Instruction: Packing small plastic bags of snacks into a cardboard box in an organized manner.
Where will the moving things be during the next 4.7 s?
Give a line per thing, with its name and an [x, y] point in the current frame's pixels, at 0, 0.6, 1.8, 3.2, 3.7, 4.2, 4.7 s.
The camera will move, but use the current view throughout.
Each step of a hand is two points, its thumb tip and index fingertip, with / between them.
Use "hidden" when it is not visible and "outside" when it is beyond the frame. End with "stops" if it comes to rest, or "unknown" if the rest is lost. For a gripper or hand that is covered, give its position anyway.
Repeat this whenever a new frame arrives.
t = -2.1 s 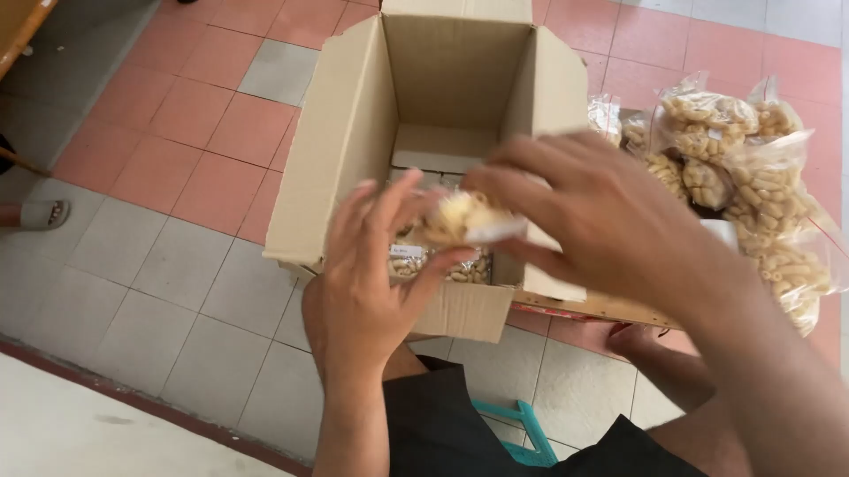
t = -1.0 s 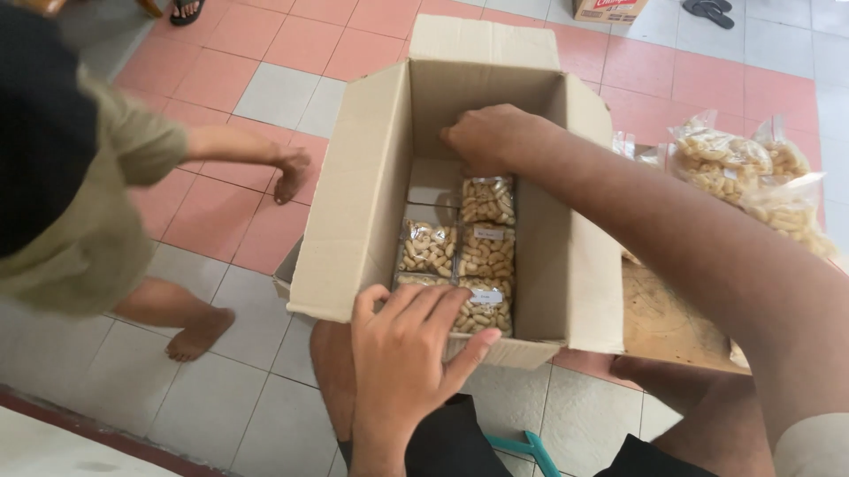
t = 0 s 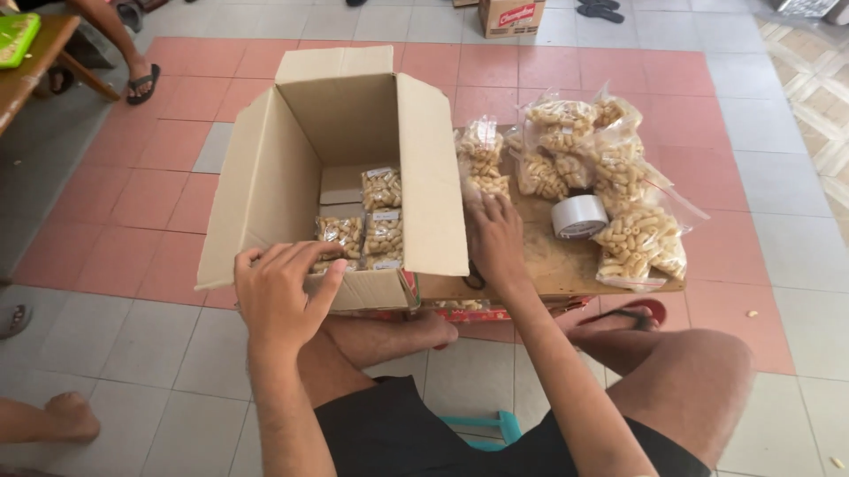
small labeled snack bag: [487, 186] [541, 234] [513, 247] [506, 268] [500, 271] [511, 270] [502, 285]
left hand: [343, 263]/[341, 253] [352, 255]/[349, 248] [482, 243]/[480, 235] [471, 257]/[475, 266] [458, 250]/[465, 276] [489, 262]/[491, 257] [474, 276]/[459, 306]
right hand: [473, 224]/[466, 203] [559, 231]/[589, 208] [516, 270]/[521, 241] [501, 302]/[517, 248] [488, 323]/[519, 247] [501, 328]/[515, 265] [481, 332]/[504, 272]

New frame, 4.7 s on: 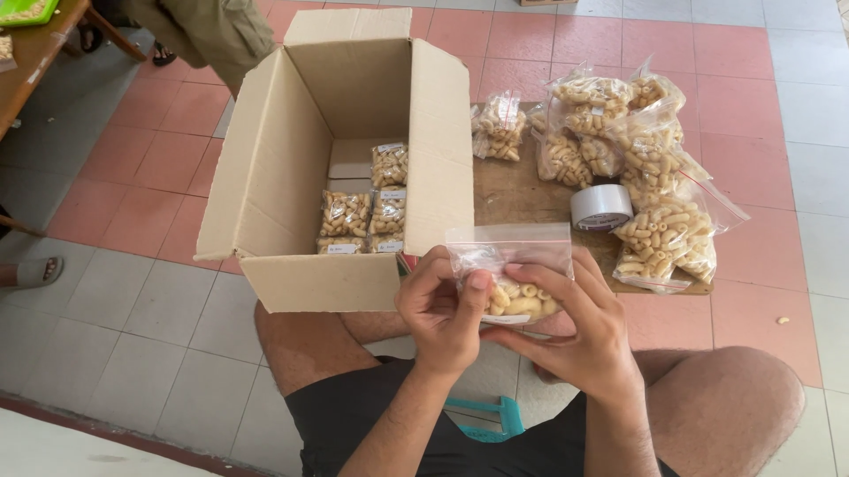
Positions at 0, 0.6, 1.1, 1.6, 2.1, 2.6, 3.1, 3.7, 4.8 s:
cardboard box: [348, 166] [348, 166] [348, 166] [348, 166] [348, 166] [333, 153] [335, 151] [332, 151] [342, 167]
small labeled snack bag: [512, 282] [517, 299] [516, 303] [549, 281] [454, 270] [331, 159] [350, 172] stops
left hand: [481, 272]/[463, 303] [475, 259]/[454, 255] [492, 282]/[495, 233] [543, 322]/[525, 247] [446, 310]/[404, 258] [350, 257]/[330, 251] [345, 257]/[330, 250] [346, 261]/[332, 248] [338, 261]/[326, 252]
right hand: [485, 331]/[515, 269] [481, 329]/[524, 278] [493, 334]/[539, 275] [579, 302]/[587, 254] [496, 303]/[480, 241] [332, 161]/[322, 145] [352, 169]/[348, 160] [336, 152]/[337, 132] [552, 299]/[541, 300]

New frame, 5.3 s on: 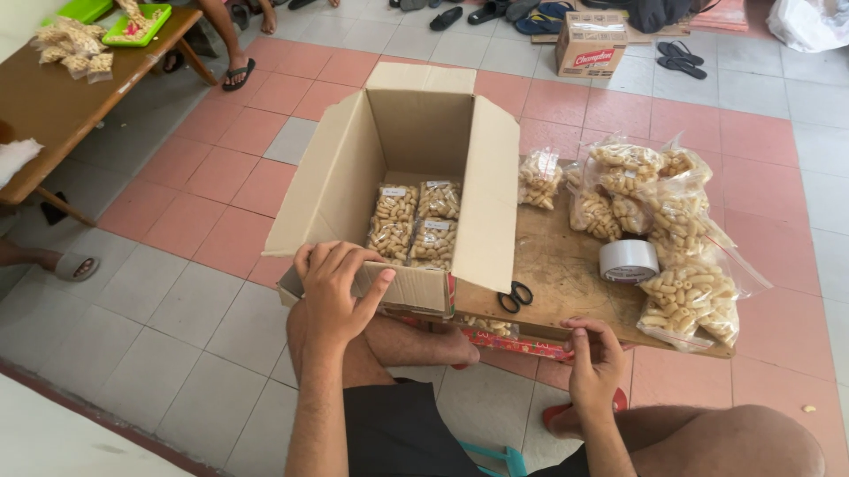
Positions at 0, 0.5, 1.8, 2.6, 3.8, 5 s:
left hand: [391, 270]/[380, 265] [395, 268]/[382, 263] [392, 269]/[379, 264] [477, 265]/[459, 235] [507, 263]/[486, 217] [508, 264]/[486, 218]

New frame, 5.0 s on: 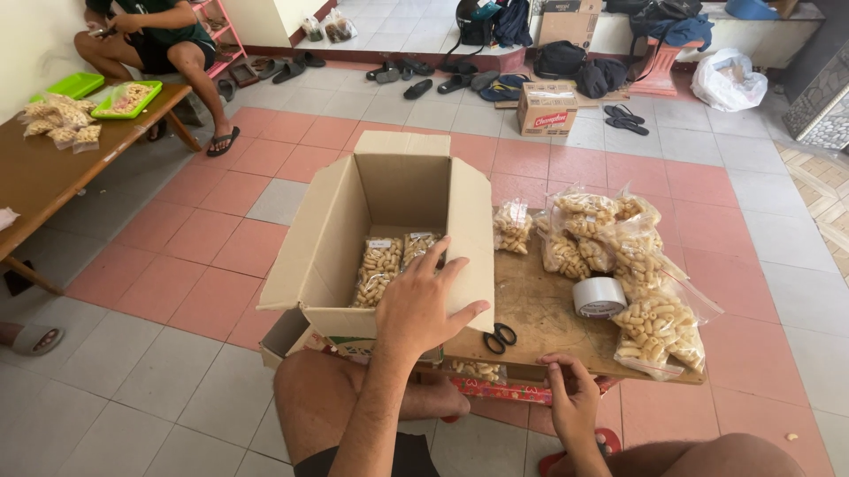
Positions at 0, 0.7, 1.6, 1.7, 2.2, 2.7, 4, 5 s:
snack bag with red zip: [512, 227] [512, 227] [512, 227] [512, 227] [512, 227] [512, 227] [550, 271] [540, 293]
left hand: [487, 304]/[464, 263] [487, 304]/[465, 262] [487, 304]/[465, 263] [486, 304]/[465, 263] [487, 304]/[465, 261] [482, 305]/[462, 263] [463, 296]/[461, 266] [460, 294]/[458, 266]
right hand: [554, 362]/[542, 363] [555, 362]/[544, 363] [555, 362]/[544, 363] [555, 362]/[544, 364] [553, 362]/[542, 364] [572, 336]/[562, 333] [574, 277]/[587, 262] [552, 295]/[563, 271]

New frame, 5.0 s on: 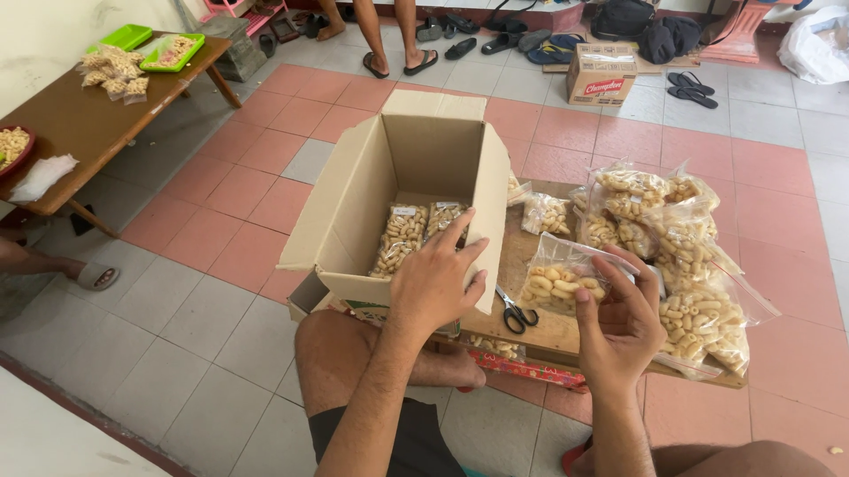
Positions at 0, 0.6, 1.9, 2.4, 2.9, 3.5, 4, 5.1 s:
left hand: [482, 273]/[483, 243] [483, 273]/[484, 243] [563, 294]/[557, 279] [562, 298]/[547, 280] [560, 283]/[559, 285] [549, 275]/[553, 286] [533, 276]/[540, 300] [567, 292]/[530, 247]
right hand: [582, 284]/[598, 259] [581, 287]/[594, 260] [594, 297]/[624, 261] [581, 290]/[576, 269] [574, 297]/[573, 271] [598, 283]/[583, 282] [609, 288]/[586, 273] [565, 315]/[582, 284]

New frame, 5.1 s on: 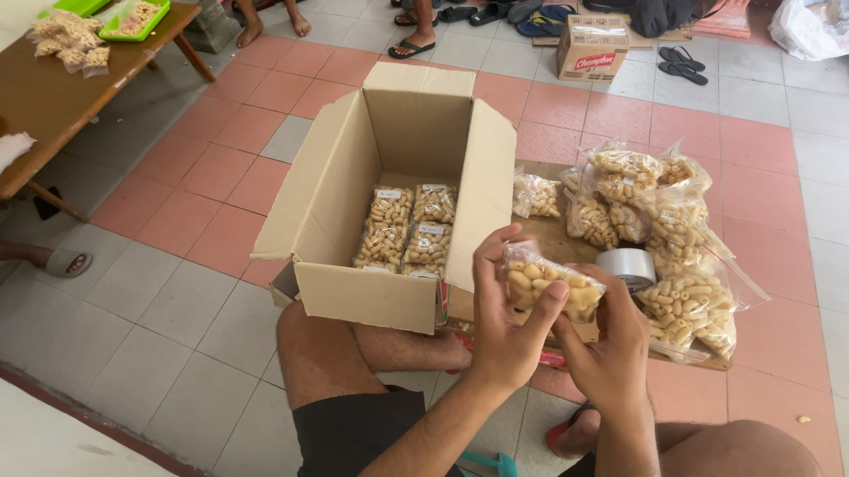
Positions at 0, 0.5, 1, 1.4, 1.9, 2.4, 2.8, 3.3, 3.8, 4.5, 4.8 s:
snack bag with red zip: [550, 285] [580, 285] [419, 128] [408, 165] [407, 184] [399, 177] stops
left hand: [559, 286]/[520, 236] [570, 310]/[542, 266] [407, 134]/[396, 106] [390, 158]/[393, 156] [394, 182]/[392, 177] [391, 231]/[387, 215] [402, 211]/[404, 195] [453, 317]/[420, 290] [451, 300]/[413, 285] [456, 302]/[418, 281] [466, 286]/[420, 282]
right hand: [556, 306]/[573, 273] [586, 303]/[599, 267] [612, 275]/[613, 258] [572, 263]/[568, 251] [570, 262]/[565, 248] [572, 264]/[564, 250] [567, 270]/[562, 255] [574, 275]/[570, 262] [561, 285]/[554, 272] [463, 307]/[452, 273] [463, 311]/[451, 268]

